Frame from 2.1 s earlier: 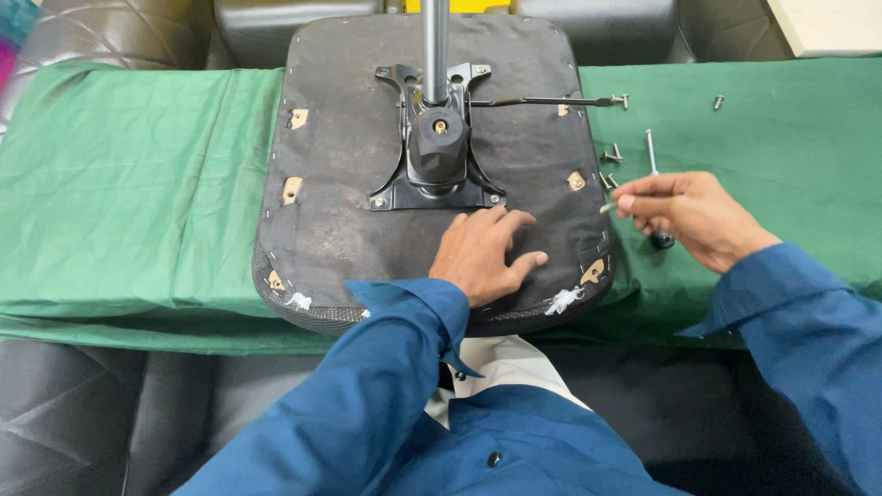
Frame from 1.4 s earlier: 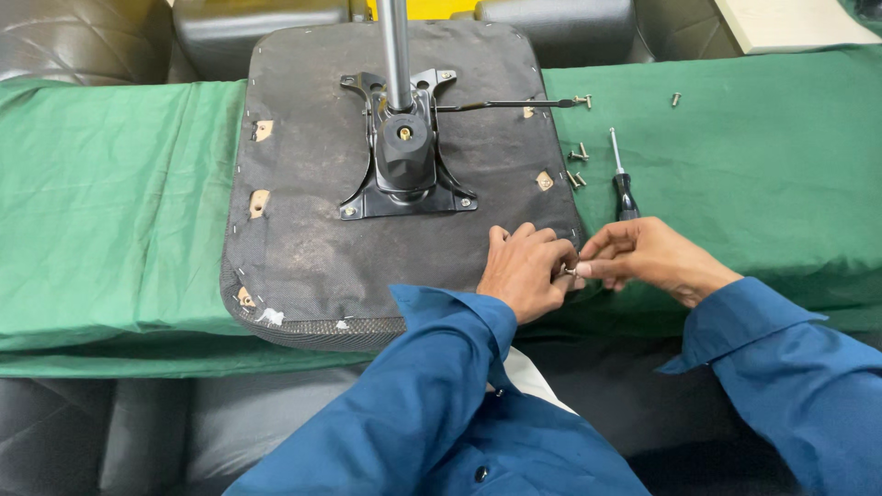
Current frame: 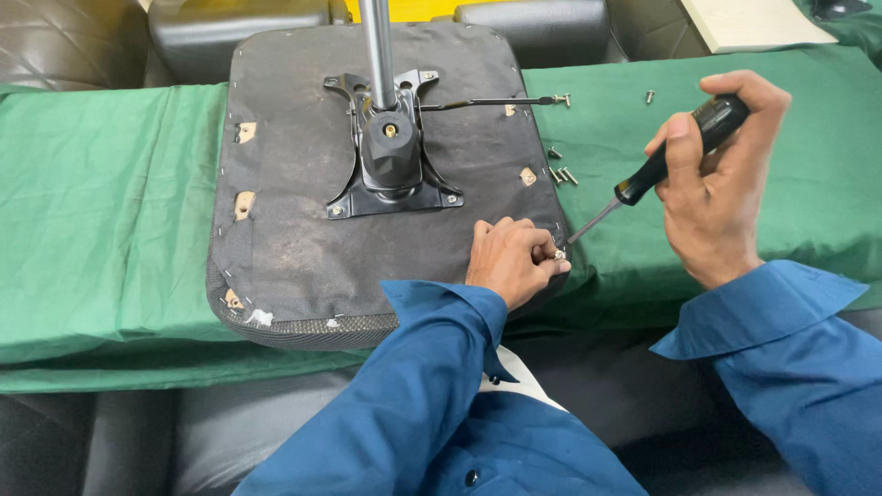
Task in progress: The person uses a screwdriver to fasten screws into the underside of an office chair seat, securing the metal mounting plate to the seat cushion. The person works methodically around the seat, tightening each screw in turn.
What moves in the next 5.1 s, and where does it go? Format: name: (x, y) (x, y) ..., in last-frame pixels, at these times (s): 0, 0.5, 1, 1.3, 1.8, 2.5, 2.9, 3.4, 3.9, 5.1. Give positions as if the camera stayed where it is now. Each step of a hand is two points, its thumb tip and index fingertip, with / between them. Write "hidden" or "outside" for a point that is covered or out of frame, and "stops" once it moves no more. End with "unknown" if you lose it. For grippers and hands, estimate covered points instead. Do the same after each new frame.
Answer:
black-handled screwdriver: (656, 169) (635, 190) (628, 198) (627, 193) (625, 191) (632, 196) stops
right hand: (674, 120)/(712, 94) (639, 153)/(680, 126) (634, 162)/(651, 121) (655, 174)/(667, 119) (656, 166)/(660, 124) (644, 169)/(654, 126) (639, 163)/(651, 128) (645, 168)/(649, 127) (661, 169)/(664, 123) (638, 162)/(648, 123)

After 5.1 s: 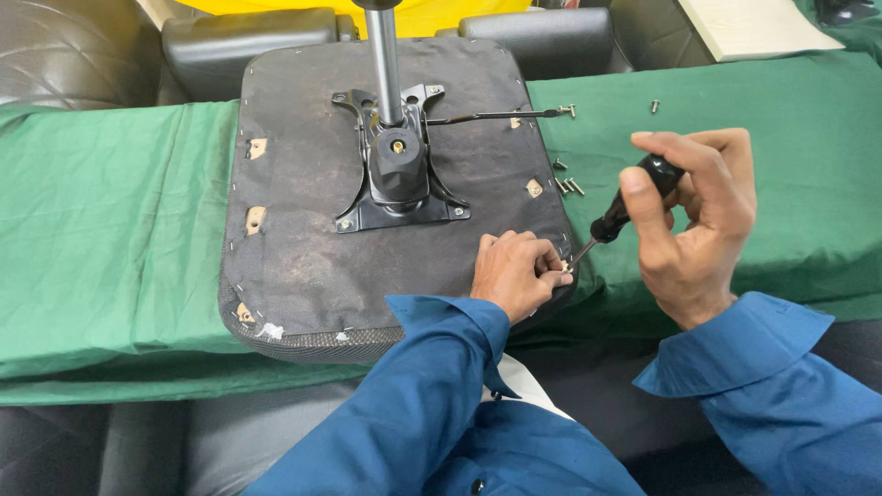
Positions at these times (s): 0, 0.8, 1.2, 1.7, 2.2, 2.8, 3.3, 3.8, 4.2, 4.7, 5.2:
right hand: (634, 174)/(642, 137) (626, 159)/(633, 133) (620, 157)/(638, 136) (628, 160)/(639, 135) (621, 161)/(637, 140) (628, 157)/(636, 137) (635, 165)/(637, 137) (644, 173)/(642, 127) (632, 168)/(637, 126) (650, 176)/(643, 133) (648, 181)/(652, 130)

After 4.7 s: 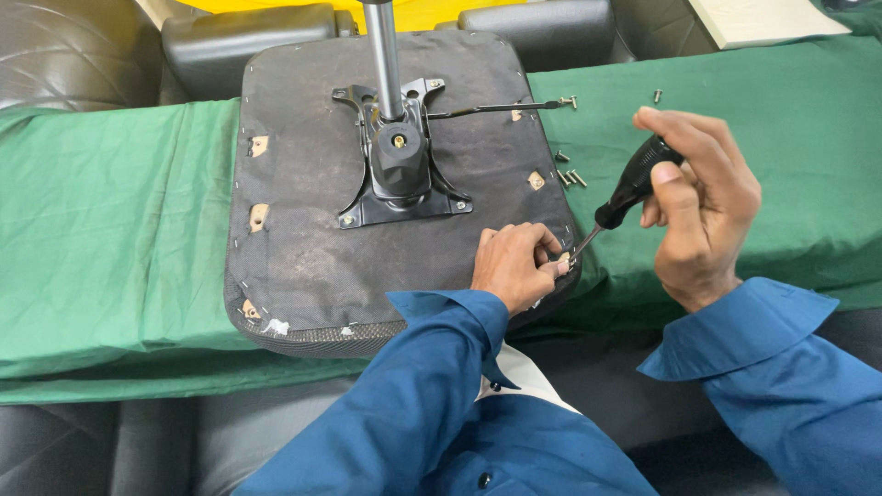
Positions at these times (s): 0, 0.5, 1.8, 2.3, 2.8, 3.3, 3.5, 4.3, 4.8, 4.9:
black-handled screwdriver: (626, 197) (622, 194) (638, 213) (638, 211) (636, 209) (636, 211) (640, 217) (631, 203) stops
left hand: (565, 266)/(554, 257) (564, 268)/(552, 253) (492, 274)/(471, 215) stops
right hand: (656, 165)/(649, 121) (654, 170)/(658, 119) (644, 168)/(657, 143) (643, 167)/(660, 144) (654, 174)/(664, 145) (671, 183)/(673, 140) (644, 180)/(657, 152) (681, 179)/(670, 122) (680, 172)/(665, 124) (673, 169)/(666, 125)

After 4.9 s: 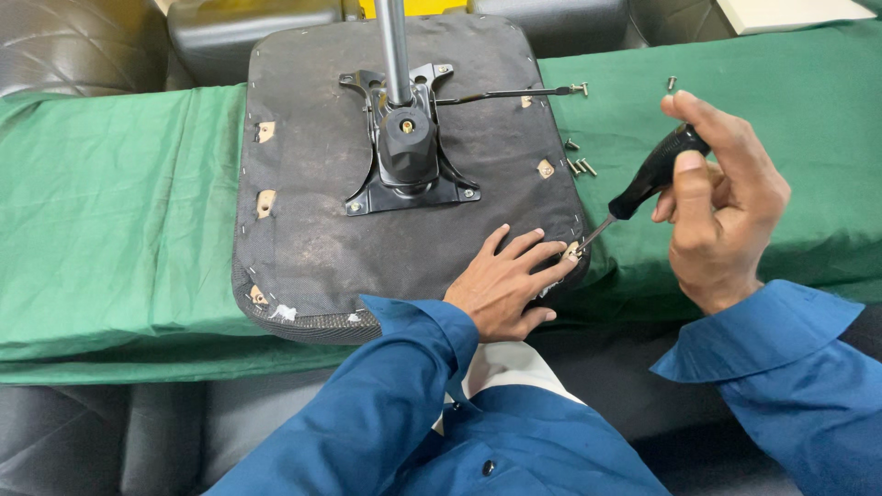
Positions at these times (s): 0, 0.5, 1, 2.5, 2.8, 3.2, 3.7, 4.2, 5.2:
right hand: (685, 157)/(679, 111) (692, 167)/(695, 103) (688, 163)/(684, 108) (662, 153)/(669, 127) (673, 164)/(676, 121) (682, 171)/(680, 123) (685, 164)/(688, 123) (672, 159)/(676, 131) (659, 160)/(666, 135)

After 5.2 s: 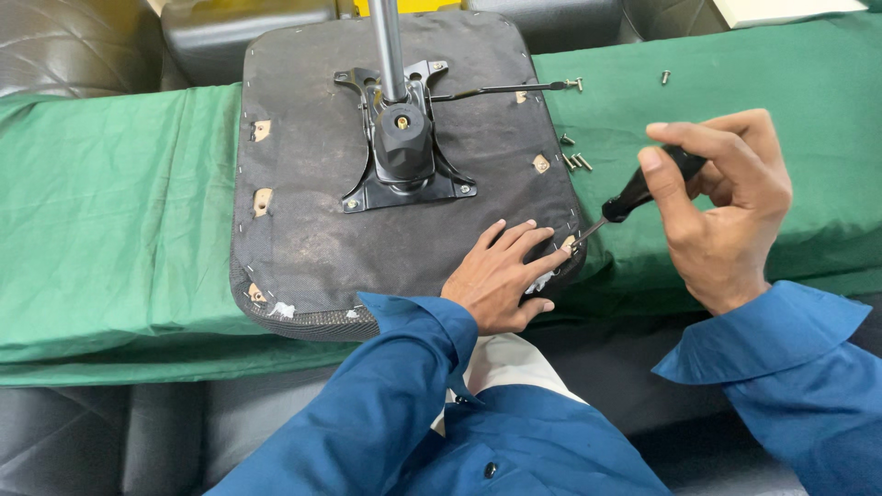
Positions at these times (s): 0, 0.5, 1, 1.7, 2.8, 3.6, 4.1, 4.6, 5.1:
left hand: (549, 310)/(568, 252) (549, 310)/(569, 251) (549, 310)/(567, 252) (549, 312)/(568, 252) (549, 314)/(569, 254) (538, 290)/(535, 227) (529, 288)/(515, 224) stops
right hand: (650, 152)/(658, 127) (672, 158)/(673, 115) (671, 161)/(672, 106) (639, 160)/(657, 129) (662, 163)/(664, 114) (651, 157)/(650, 120) (659, 162)/(655, 115) (644, 158)/(649, 116) (643, 164)/(650, 125)

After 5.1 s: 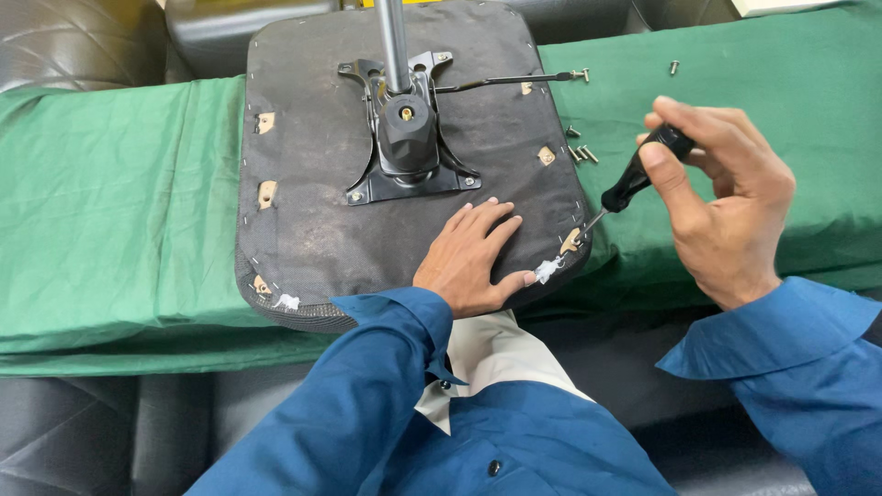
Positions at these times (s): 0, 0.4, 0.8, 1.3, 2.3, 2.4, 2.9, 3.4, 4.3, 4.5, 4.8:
right hand: (649, 156)/(658, 116) (668, 148)/(666, 116) (674, 153)/(670, 112) (692, 155)/(683, 93) (665, 144)/(664, 90) (656, 142)/(661, 89) (645, 154)/(651, 106) (627, 157)/(644, 112) (646, 151)/(657, 119) (657, 155)/(664, 103) (638, 148)/(658, 106)

